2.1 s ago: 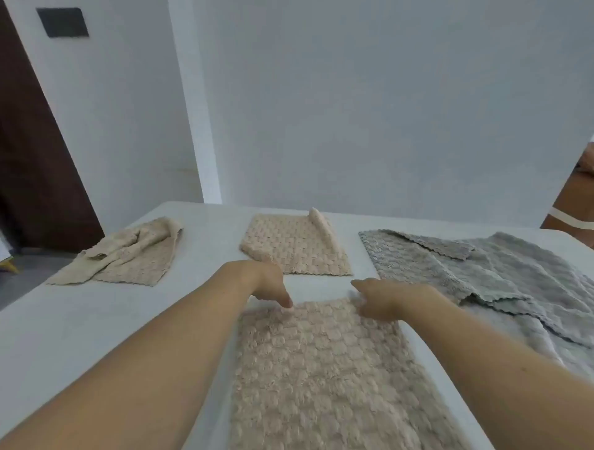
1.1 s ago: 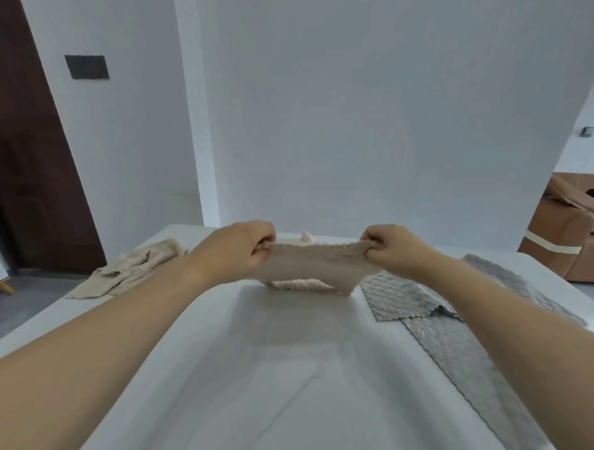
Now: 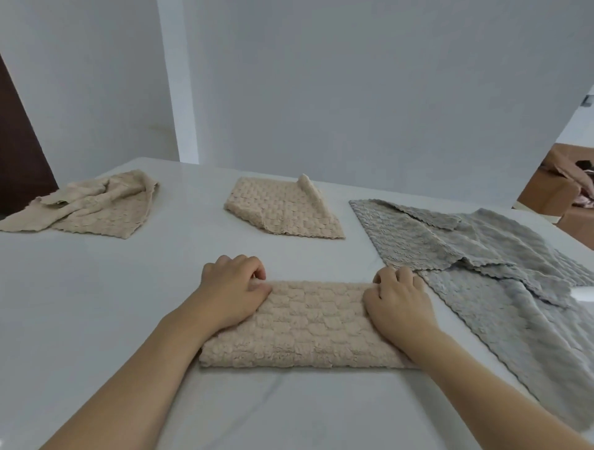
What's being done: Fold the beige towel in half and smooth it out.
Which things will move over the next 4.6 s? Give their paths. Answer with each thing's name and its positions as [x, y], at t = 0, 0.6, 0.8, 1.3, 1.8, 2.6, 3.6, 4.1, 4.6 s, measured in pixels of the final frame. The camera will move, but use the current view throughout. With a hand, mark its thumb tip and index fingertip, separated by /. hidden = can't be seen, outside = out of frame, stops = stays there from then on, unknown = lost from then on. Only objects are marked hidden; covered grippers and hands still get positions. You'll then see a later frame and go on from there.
beige textured towel: [311, 325] [309, 323] [315, 317] [324, 317] [320, 318] [307, 327] [340, 289] [331, 281] [333, 284]
left hand: [270, 278]/[264, 280] [257, 274]/[246, 282] [254, 262]/[248, 275] [308, 270]/[302, 260] [305, 305]/[295, 272] [259, 387]/[281, 325] [340, 246]/[338, 254] [324, 239]/[320, 245] [329, 243]/[315, 246]
right hand: [377, 290]/[382, 283] [356, 283]/[361, 281] [358, 276]/[362, 273] [351, 278]/[347, 256] [349, 297]/[350, 271] [334, 291]/[350, 261] [382, 231]/[365, 245] [360, 248]/[356, 256] [352, 248]/[353, 254]

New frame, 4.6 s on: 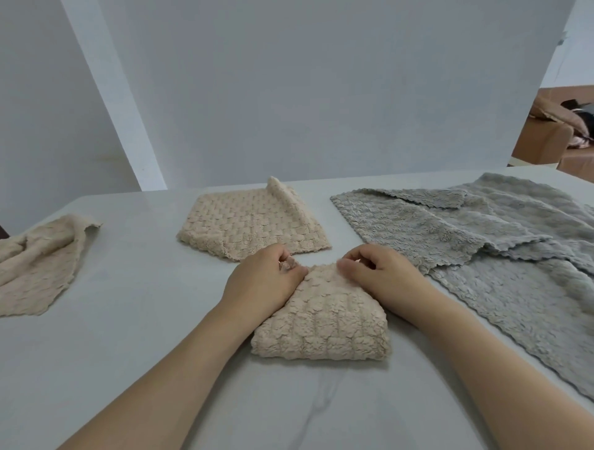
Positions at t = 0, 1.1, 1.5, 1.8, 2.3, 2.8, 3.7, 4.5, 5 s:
beige textured towel: [324, 315] [332, 308] [329, 303] [329, 302] [331, 301] [330, 299] [328, 278] [342, 294] [343, 306]
left hand: [309, 262]/[292, 269] [321, 290]/[320, 286] [311, 291]/[315, 290] [312, 289]/[313, 289] [314, 294]/[304, 298] [301, 281]/[266, 260] [356, 331]/[340, 288] [356, 319]/[338, 310] [345, 283]/[332, 287]
right hand: [340, 263]/[342, 270] [338, 253]/[367, 277] [344, 249]/[371, 272] [345, 247]/[369, 272] [344, 248]/[370, 273] [343, 248]/[369, 274] [346, 247]/[373, 273] [346, 245]/[371, 269] [346, 241]/[371, 268]

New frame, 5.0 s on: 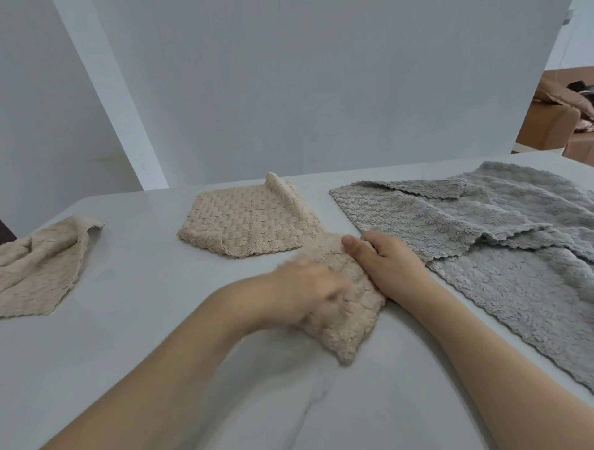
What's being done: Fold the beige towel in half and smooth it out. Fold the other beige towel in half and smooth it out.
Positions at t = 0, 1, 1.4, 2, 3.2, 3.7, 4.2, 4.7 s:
beige textured towel: [342, 299] [281, 325] outside outside outside stops
beige textured towel: [44, 266] [44, 266] [44, 266] [44, 266] [132, 253] [358, 174] [386, 372] [363, 360]
left hand: [342, 277]/[330, 281] [227, 286]/[224, 298] [61, 417]/[62, 437] outside [10, 242]/[10, 254] outside/[115, 75] [332, 218]/[314, 254] [300, 242]/[305, 248]
right hand: [342, 235]/[368, 261] [305, 271]/[303, 283] [168, 368]/[178, 373] [128, 405]/[140, 390] [97, 207]/[99, 221] unknown

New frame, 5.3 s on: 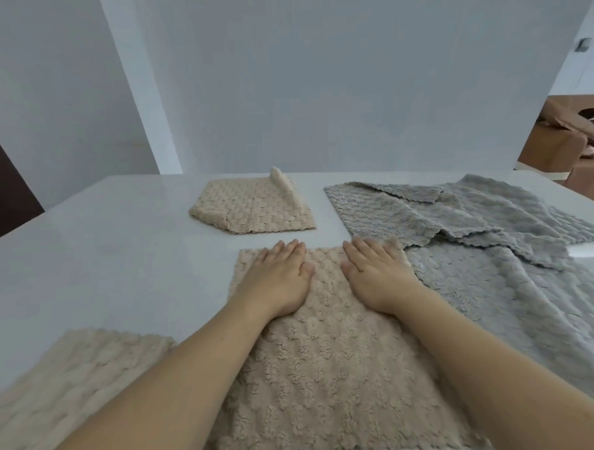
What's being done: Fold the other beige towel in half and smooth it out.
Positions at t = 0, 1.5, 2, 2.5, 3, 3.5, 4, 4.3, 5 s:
beige textured towel: [329, 343] [336, 346] [338, 347] [334, 340] [334, 339] [344, 346] [341, 354] [333, 343] [336, 341]
left hand: [309, 260]/[302, 238] [284, 325]/[271, 286] [284, 319]/[270, 280] [321, 261]/[317, 239] [287, 260]/[271, 235] [311, 318]/[293, 278] [289, 291]/[278, 256] [316, 259]/[311, 245] [269, 264]/[253, 244]
right hand: [344, 257]/[346, 237] [386, 327]/[391, 288] [394, 322]/[396, 285] [342, 265]/[341, 243] [369, 262]/[378, 238] [374, 310]/[379, 271] [379, 303]/[382, 264] [338, 265]/[338, 242] [382, 266]/[389, 242]

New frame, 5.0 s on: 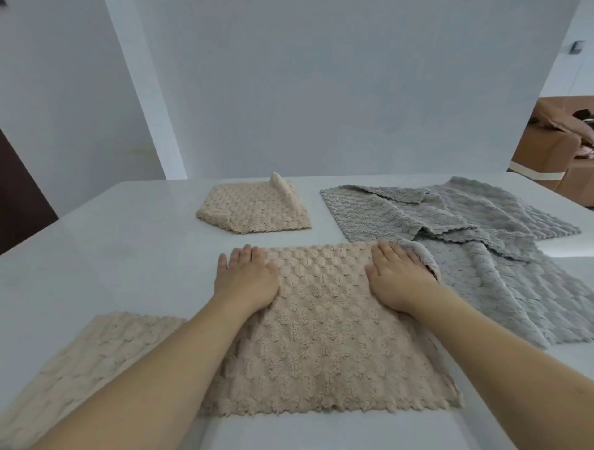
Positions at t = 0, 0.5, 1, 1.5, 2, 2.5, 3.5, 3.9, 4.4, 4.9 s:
beige textured towel: [327, 325] [326, 323] [323, 329] [325, 340] [314, 307] [314, 302] [325, 302] stops
left hand: [268, 259]/[255, 242] [270, 296]/[254, 270] [300, 397]/[297, 341] [256, 371]/[251, 389] [252, 262]/[247, 274] [257, 264]/[258, 268] [278, 262]/[251, 278] [317, 280]/[317, 262] [283, 289]/[271, 263] [284, 294]/[270, 266]
right hand: [368, 259]/[375, 239] [373, 294]/[381, 264] [363, 371]/[364, 332] [416, 375]/[424, 389] [370, 261]/[373, 263] [368, 253]/[367, 255] [381, 248]/[377, 259] [346, 270]/[344, 258] [373, 274]/[383, 249] [373, 280]/[382, 254]

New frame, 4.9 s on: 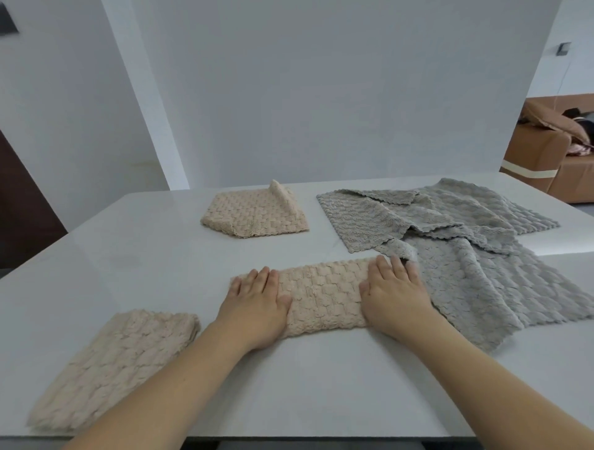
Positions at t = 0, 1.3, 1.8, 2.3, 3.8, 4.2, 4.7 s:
beige textured towel: [322, 297] [326, 345] [335, 326] [355, 301] [351, 304] [348, 302] [346, 303]
left hand: [284, 290]/[271, 266] outside/[295, 368] [278, 354]/[290, 352] [356, 271]/[354, 265] [325, 296]/[324, 284] [315, 284]/[302, 280] [293, 299]/[284, 286]
right hand: [365, 275]/[373, 252] [342, 289]/[356, 267] [373, 288]/[372, 289] [393, 252]/[400, 292] [379, 272]/[388, 280] [381, 271]/[383, 278] [381, 273]/[384, 283]

